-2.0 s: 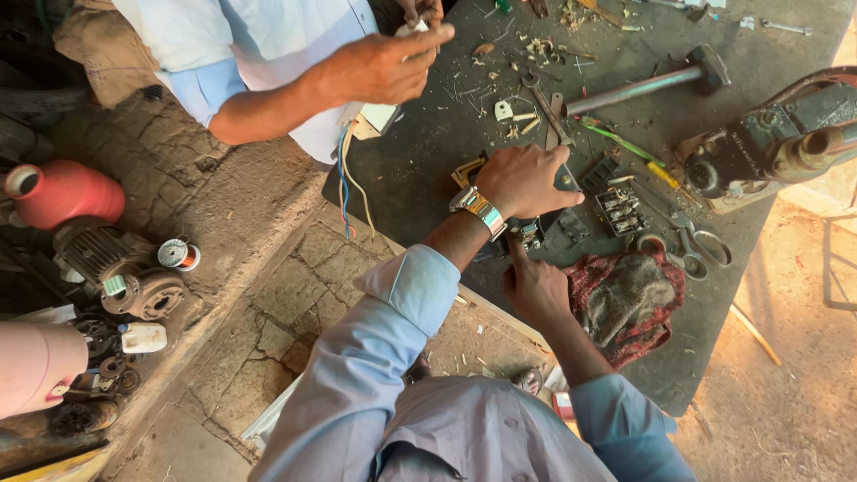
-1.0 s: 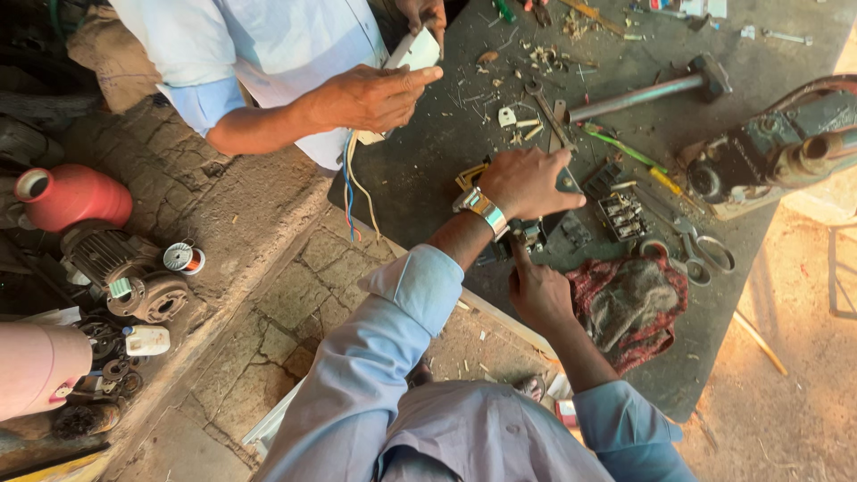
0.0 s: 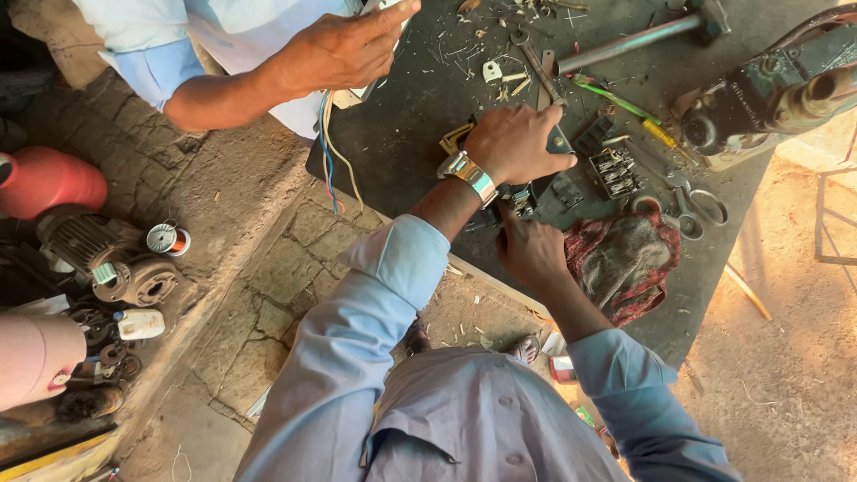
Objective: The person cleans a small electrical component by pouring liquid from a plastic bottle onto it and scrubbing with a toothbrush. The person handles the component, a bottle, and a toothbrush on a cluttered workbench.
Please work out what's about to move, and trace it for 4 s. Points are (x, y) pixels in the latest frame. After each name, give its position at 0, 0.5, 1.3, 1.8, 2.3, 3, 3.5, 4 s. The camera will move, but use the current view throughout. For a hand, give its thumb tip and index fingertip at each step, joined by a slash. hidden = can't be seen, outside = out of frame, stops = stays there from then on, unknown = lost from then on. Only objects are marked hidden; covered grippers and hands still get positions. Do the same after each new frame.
left hand: (570, 164)/(553, 111) (567, 161)/(551, 113) (565, 164)/(552, 108) (567, 166)/(545, 123) (568, 171)/(550, 116) (565, 170)/(543, 125) (556, 169)/(531, 131) (557, 168)/(533, 125)
right hand: (505, 241)/(505, 206) (511, 261)/(510, 212) (495, 237)/(503, 208) (502, 233)/(507, 216) (484, 229)/(500, 201) (487, 236)/(494, 207) (493, 232)/(495, 206) (489, 249)/(491, 202)

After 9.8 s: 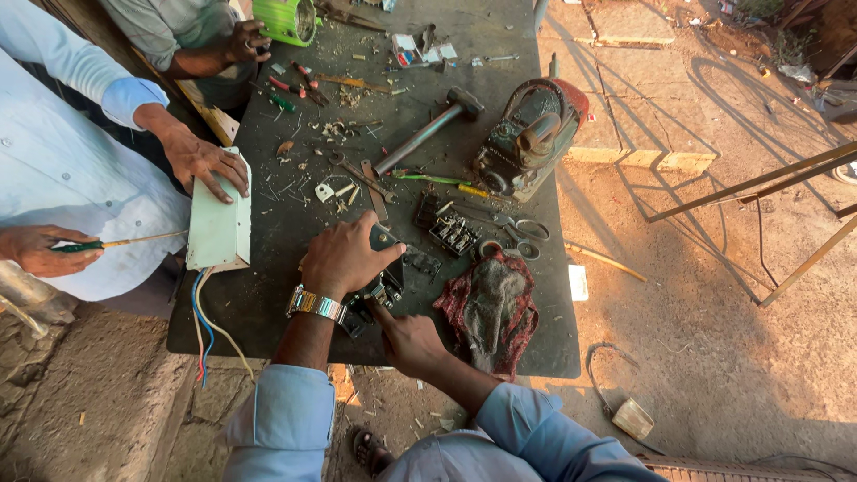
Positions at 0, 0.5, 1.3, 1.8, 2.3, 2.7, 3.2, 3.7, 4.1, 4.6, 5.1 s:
black electrical switch assembly: (374, 287) (373, 285) (377, 284) (382, 291) (387, 288) (388, 288) (387, 290) (392, 291) (401, 287) stops
left hand: (401, 250)/(372, 224) (400, 249)/(373, 224) (402, 251)/(372, 222) (408, 252)/(376, 224) (413, 252)/(381, 211) (414, 253)/(383, 214) (413, 256)/(382, 220) (419, 253)/(389, 227) stops
right hand: (389, 336)/(372, 296) (384, 341)/(371, 295) (392, 336)/(374, 298) (387, 338)/(375, 304) (392, 341)/(383, 294) (397, 340)/(383, 297) (400, 338)/(387, 301) (403, 341)/(386, 294) (409, 336)/(387, 295) (410, 335)/(388, 299) (408, 333)/(395, 301)

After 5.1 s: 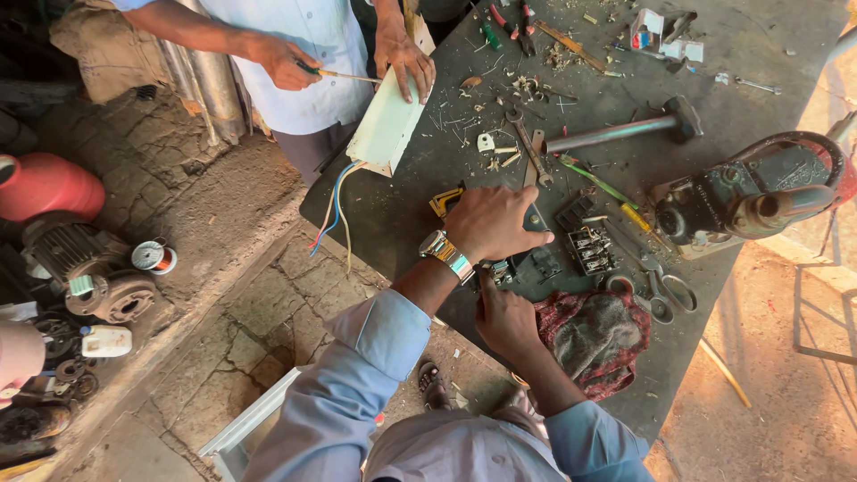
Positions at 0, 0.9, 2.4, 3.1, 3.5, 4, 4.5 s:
black electrical switch assembly: (501, 264) (490, 259) (497, 262) (494, 260) (477, 250) (482, 238) (479, 238)
left hand: (549, 240)/(524, 200) (540, 238)/(514, 201) (545, 238)/(521, 198) (543, 240)/(520, 196) (531, 221)/(512, 184) (528, 209)/(500, 185) (531, 215)/(510, 178)
right hand: (481, 300)/(485, 264) (478, 309)/(477, 269) (473, 302)/(482, 275) (483, 304)/(485, 273) (488, 317)/(483, 276) (491, 278)/(488, 253) (492, 287)/(489, 261)

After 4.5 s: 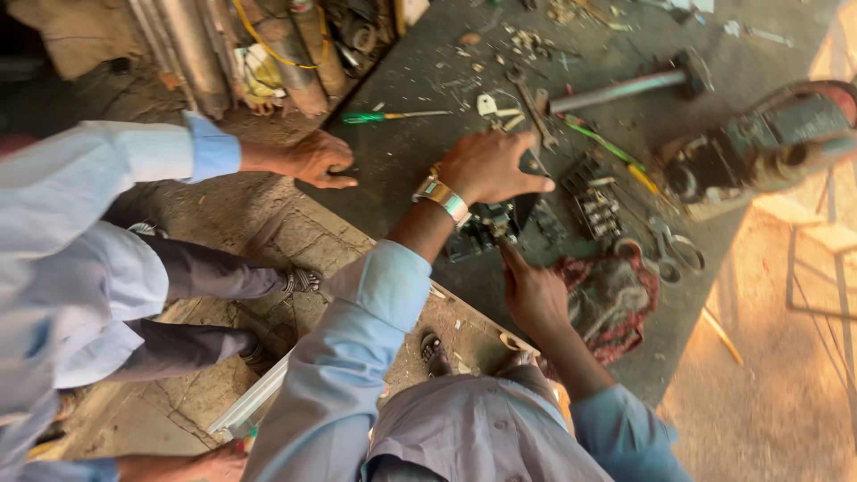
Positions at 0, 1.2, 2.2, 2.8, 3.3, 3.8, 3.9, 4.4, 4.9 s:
black electrical switch assembly: (491, 214) (491, 221) (486, 205) (488, 185) stops
left hand: (548, 189)/(524, 149) (543, 186)/(511, 157) (534, 167)/(507, 134) (533, 161)/(506, 123) (540, 163)/(514, 126) (538, 162)/(510, 125) (538, 162)/(511, 124) (541, 163)/(514, 123) (532, 164)/(506, 120)
right hand: (504, 264)/(500, 237) (502, 255)/(495, 239) (506, 243)/(505, 211) (503, 222)/(497, 207) (501, 214)/(496, 199) (502, 218)/(495, 198) (495, 215)/(490, 200) (496, 208)/(499, 196) (493, 212)/(495, 189)

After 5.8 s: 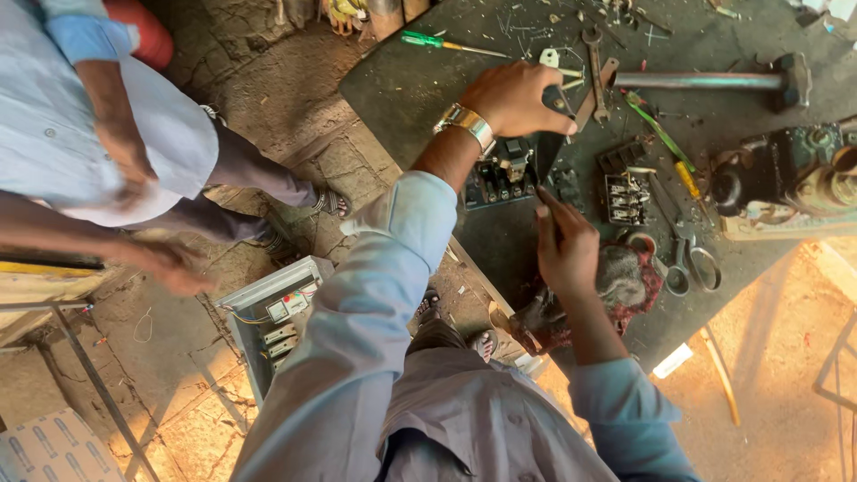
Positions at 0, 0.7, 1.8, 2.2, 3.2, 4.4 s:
black electrical switch assembly: (509, 162) (517, 155) (520, 147) (518, 146) (509, 162) (518, 158)
right hand: (542, 210)/(540, 192) (508, 187)/(517, 184) (516, 183)/(519, 175) (505, 195)/(514, 166) (510, 199)/(514, 186) (506, 186)/(510, 194)

